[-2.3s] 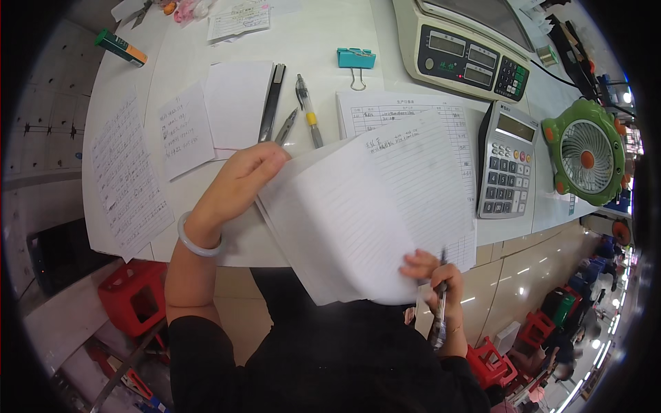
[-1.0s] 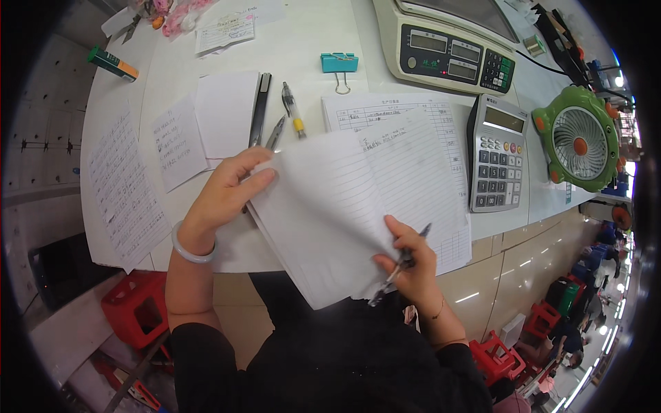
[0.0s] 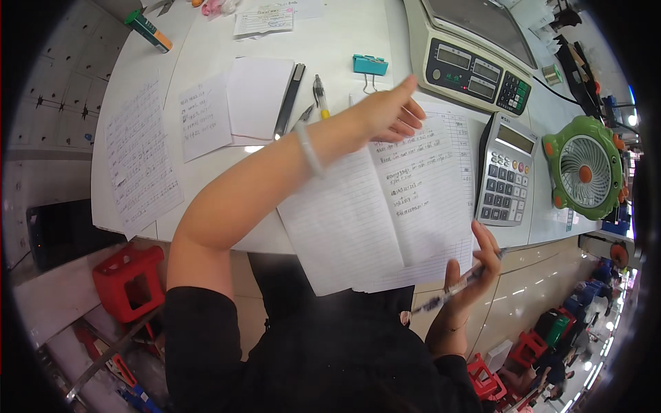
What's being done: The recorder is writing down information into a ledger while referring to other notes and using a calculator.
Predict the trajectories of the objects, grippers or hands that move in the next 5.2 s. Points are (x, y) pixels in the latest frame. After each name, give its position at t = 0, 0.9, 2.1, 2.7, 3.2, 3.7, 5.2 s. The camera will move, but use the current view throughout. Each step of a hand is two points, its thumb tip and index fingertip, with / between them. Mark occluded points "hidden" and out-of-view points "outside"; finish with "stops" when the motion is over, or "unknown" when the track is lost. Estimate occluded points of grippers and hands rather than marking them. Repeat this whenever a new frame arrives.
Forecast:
thin lined notebook: (377, 206) (377, 205) (374, 194) stops
clear pen with black grip: (458, 286) (457, 259) (475, 241) (475, 243) (474, 242) (483, 209) (476, 213)
left hand: (412, 77)/(420, 123) (378, 271)/(393, 232) (374, 256)/(372, 219) (372, 255)/(386, 216) (370, 253)/(382, 229) stops
right hand: (447, 259)/(475, 251) (457, 237)/(468, 238) (476, 223)/(466, 210) (474, 222)/(465, 211) (475, 224)/(465, 210) (446, 197)/(454, 202) (440, 195)/(452, 209)

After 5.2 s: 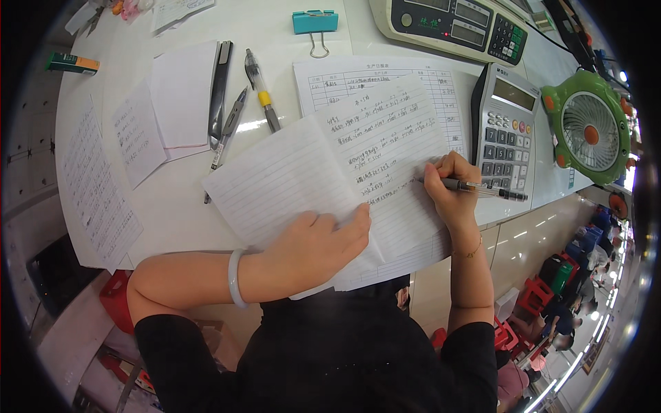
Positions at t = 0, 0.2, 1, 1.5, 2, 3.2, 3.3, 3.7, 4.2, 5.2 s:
thin lined notebook: (336, 188) (337, 189) (345, 191) (338, 192) (123, 235) (108, 224) stops
clear pen with black grip: (473, 188) (475, 188) (483, 178) (499, 184) (244, 188) (191, 106) (181, 57) (198, 71) (372, 40) (394, 211)
small handwritten note: (139, 136) (139, 136) (139, 136) (139, 136) (139, 136) (140, 57) (156, 27) (171, 19) (189, 17) (189, 17)
stack of small blank papers: (185, 99) (185, 99) (185, 99) (185, 99) (185, 99) (185, 99) (185, 99) (162, 104) (145, 115) (145, 115)
filled-in ledger sheet: (372, 74) (372, 74) (372, 74) (372, 74) (372, 74) (372, 74) (372, 74) (372, 74) (372, 74) (376, 182)
stack of blank ledger forms: hidden hidden hidden hidden (359, 262) (359, 262) (359, 262) (359, 262) (359, 262) (419, 243)
clear pen with gray grip: (227, 134) (227, 134) (227, 134) (227, 134) (227, 134) (227, 134) (227, 134) (227, 134) (237, 120) (194, 151)
folded paper receipt: (184, 12) (184, 12) (184, 12) (184, 12) (184, 12) (191, 4) outside outside stops
left hand: (348, 247)/(355, 227) (347, 247)/(354, 229) (246, 226)/(218, 196) (269, 284)/(242, 246) (94, 283)/(74, 254) (134, 183)/(124, 146) (156, 159)/(148, 118) (172, 159)/(165, 122) (235, 207)/(238, 166) (297, 187)/(283, 157)
right hand: (426, 167)/(442, 183) (430, 166)/(445, 182) (444, 159)/(455, 174) (488, 156)/(477, 165) (217, 169)/(194, 160) (165, 61)/(151, 65) (166, 7)/(147, 8) (179, 34)/(176, 34) (315, 4)/outside (391, 188)/(408, 164)

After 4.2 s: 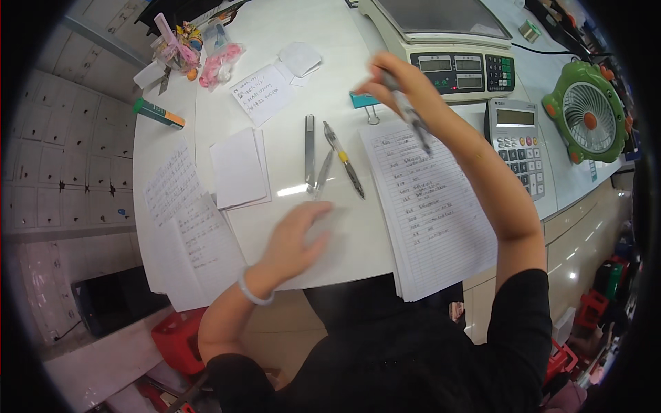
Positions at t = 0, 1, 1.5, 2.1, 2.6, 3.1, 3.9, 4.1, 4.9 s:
clear pen with black grip: (407, 112) (442, 232) (483, 206) (476, 206) (470, 194) (480, 196) (496, 200) (500, 200) (535, 174)
filled-in ledger sheet: (434, 206) (442, 216) (434, 209) (418, 205) (388, 199) (371, 211) (399, 220) (343, 201) (358, 206)
stack of blank ledger forms: (429, 268) (463, 246) (479, 235) (480, 239) (466, 224) (540, 203) (556, 226) (440, 203) (458, 191)
clear pen with gray grip: (324, 172) (290, 197) stops
left hand: (326, 235)/(328, 205) (370, 220)/(358, 198) (361, 202)/(358, 210) (349, 205)/(359, 200) (323, 206)/(333, 196) (308, 212)/(310, 194) (424, 229)/(430, 195) (424, 223)/(429, 191) (445, 265)/(450, 230)
right hand: (369, 91)/(380, 85) (437, 215)/(446, 194) (478, 193)/(489, 179) (474, 194)/(490, 180) (477, 196)/(493, 177) (582, 187)/(567, 181) (490, 176)/(497, 163) (485, 188)/(499, 172) (516, 166)/(521, 151)

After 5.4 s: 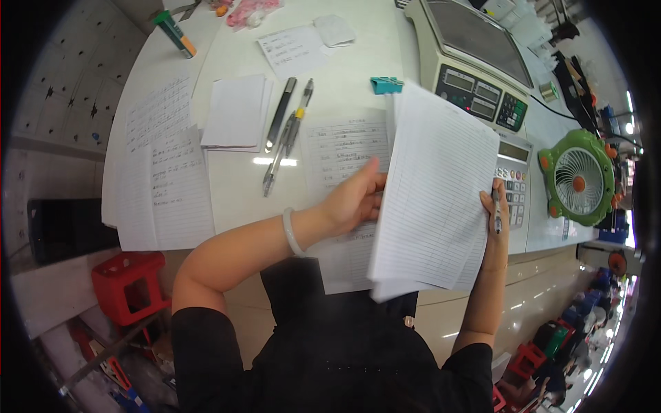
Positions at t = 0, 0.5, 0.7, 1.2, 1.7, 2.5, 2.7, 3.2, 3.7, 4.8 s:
clear pen with black grip: (497, 210) (509, 269) (503, 256) (472, 246) (483, 228) (451, 173) (448, 172) (449, 172) (451, 178) (452, 187)
filled-in ledger sheet: (346, 191) (346, 191) (346, 191) (338, 198) (356, 207) (351, 179) stops
stack of blank ledger forms: (436, 194) (504, 205) (492, 187) (425, 217) (448, 217) (440, 213) (440, 213) (440, 213) (437, 210) (429, 205)
left hand: (404, 188)/(417, 185) (434, 242)/(460, 183) (419, 230)/(430, 167) (369, 272)/(370, 229) (373, 279)/(394, 239) (407, 250)/(425, 219) (407, 251)/(424, 220) (408, 251)/(424, 220) (404, 247)/(415, 221) (404, 247)/(414, 226)
right hand: (486, 195)/(496, 188) (526, 233)/(548, 213) (513, 219)/(533, 209) (463, 224)/(481, 219) (482, 216)/(497, 207) (414, 160)/(426, 172) (413, 160)/(426, 173) (415, 161)/(427, 173) (425, 147)/(427, 146) (413, 175)/(427, 184)

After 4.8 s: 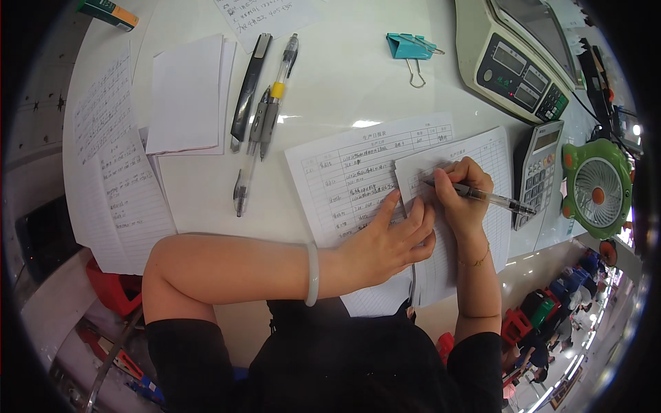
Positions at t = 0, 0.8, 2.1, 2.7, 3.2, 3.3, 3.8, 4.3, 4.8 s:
clear pen with black grip: (481, 196) (482, 196) (482, 196) (484, 194) (485, 194) (486, 194) (487, 194) (500, 174) (496, 184)
right hand: (434, 173)/(450, 186) (437, 174)/(455, 189) (438, 173)/(454, 190) (441, 171)/(457, 188) (442, 169)/(458, 187) (443, 169)/(458, 186) (443, 169)/(460, 187) (466, 150)/(472, 162) (452, 158)/(468, 177)

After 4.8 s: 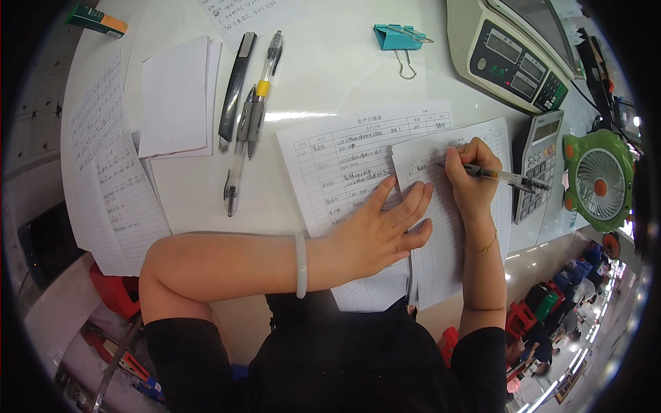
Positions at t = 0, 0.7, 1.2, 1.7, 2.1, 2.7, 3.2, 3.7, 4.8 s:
right hand: (447, 150)/(464, 169) (450, 150)/(467, 170) (456, 145)/(473, 166) (453, 145)/(471, 167) (452, 147)/(468, 166) (455, 144)/(472, 164) stops

